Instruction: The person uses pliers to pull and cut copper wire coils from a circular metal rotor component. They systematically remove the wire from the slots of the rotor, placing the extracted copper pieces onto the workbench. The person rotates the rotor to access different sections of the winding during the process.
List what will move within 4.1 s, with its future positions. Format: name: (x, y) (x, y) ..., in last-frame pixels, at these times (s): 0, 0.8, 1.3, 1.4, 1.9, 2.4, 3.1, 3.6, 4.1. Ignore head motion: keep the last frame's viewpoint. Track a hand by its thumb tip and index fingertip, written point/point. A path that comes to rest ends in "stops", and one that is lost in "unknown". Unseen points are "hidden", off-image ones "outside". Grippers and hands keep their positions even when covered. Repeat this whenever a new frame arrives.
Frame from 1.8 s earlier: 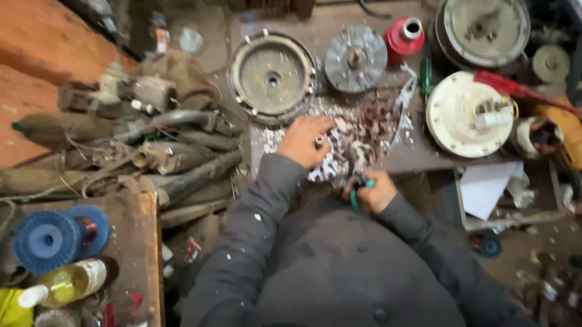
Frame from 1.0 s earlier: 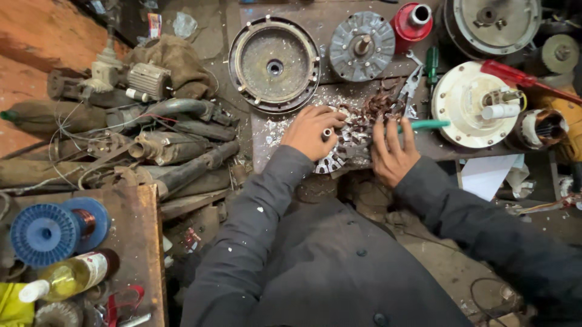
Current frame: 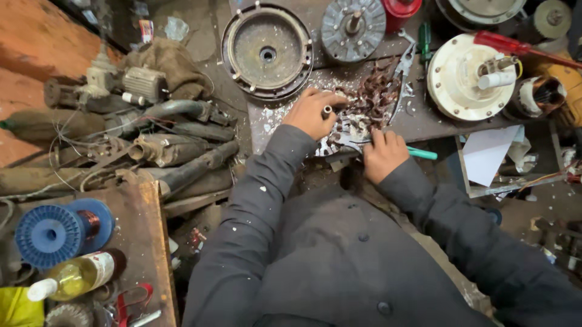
green-handled pliers: (387, 149) (457, 131) (399, 117) (394, 112) (393, 143) (391, 153) (441, 134) (428, 127) (404, 137)
left hand: (332, 116)/(343, 101) (331, 117)/(333, 100) (330, 116)/(332, 105) (331, 118)/(334, 107) (333, 120)/(337, 108) (334, 120)/(336, 108) (335, 122)/(340, 106) (333, 117)/(335, 103) (335, 115)/(334, 103)
right hand: (369, 164)/(371, 150) (432, 143)/(438, 138) (371, 139)/(375, 126) (369, 138)/(372, 121) (369, 153)/(376, 142) (367, 164)/(374, 157) (416, 141)/(415, 134) (405, 143)/(409, 133) (383, 158)/(387, 142)

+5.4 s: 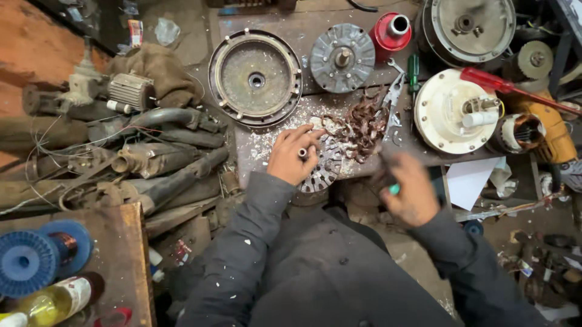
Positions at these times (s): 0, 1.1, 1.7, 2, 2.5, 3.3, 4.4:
green-handled pliers: (389, 174) (388, 149) (381, 144) (380, 176) (384, 173) (402, 161) (410, 156)
slotted circular metal rotor: (311, 164) (312, 160) (312, 161) (314, 160) (317, 158) (300, 157) (311, 156)
left hand: (312, 149)/(318, 140) (322, 176)/(287, 128) (319, 157)/(309, 133) (321, 153)/(309, 130) (322, 152)/(319, 130) (311, 145)/(308, 130) (305, 162)/(304, 137)
right hand: (386, 190)/(384, 170) (372, 169)/(371, 155) (364, 169)/(365, 152) (369, 192)/(370, 182) (364, 180)/(358, 158) (387, 177)/(384, 159) (403, 172)/(411, 160)

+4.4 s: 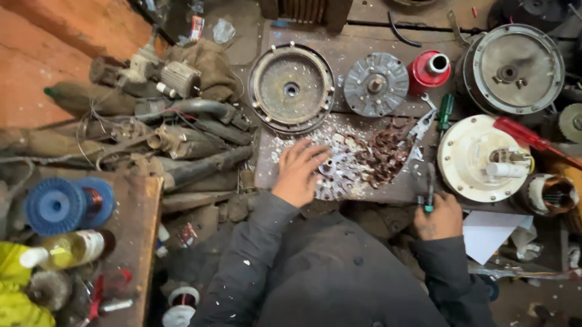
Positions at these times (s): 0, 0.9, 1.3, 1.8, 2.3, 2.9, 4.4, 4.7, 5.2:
green-handled pliers: (428, 193) (435, 178) stops
slotted circular metal rotor: (329, 174) (289, 169) (291, 164) (296, 171) stops
bunch of copper wire scraps: (386, 153) (386, 153) (376, 152) (370, 161) (361, 160) (367, 150) (375, 153) stops
left hand: (322, 179)/(326, 155) (294, 168)/(296, 159) (298, 164)/(295, 154) (344, 221)/(344, 194) (360, 167)/(341, 142) (367, 150)/(356, 132) (361, 140)/(367, 134) (364, 145)/(371, 134) (346, 135)/(374, 129)
right hand: (420, 207)/(430, 197) (373, 186)/(405, 157) (359, 177)/(383, 145) (385, 145)/(390, 130) (369, 170)/(367, 149) (373, 149)/(372, 131) (383, 147)/(383, 132) (389, 150)/(387, 135) (370, 149)/(372, 135)

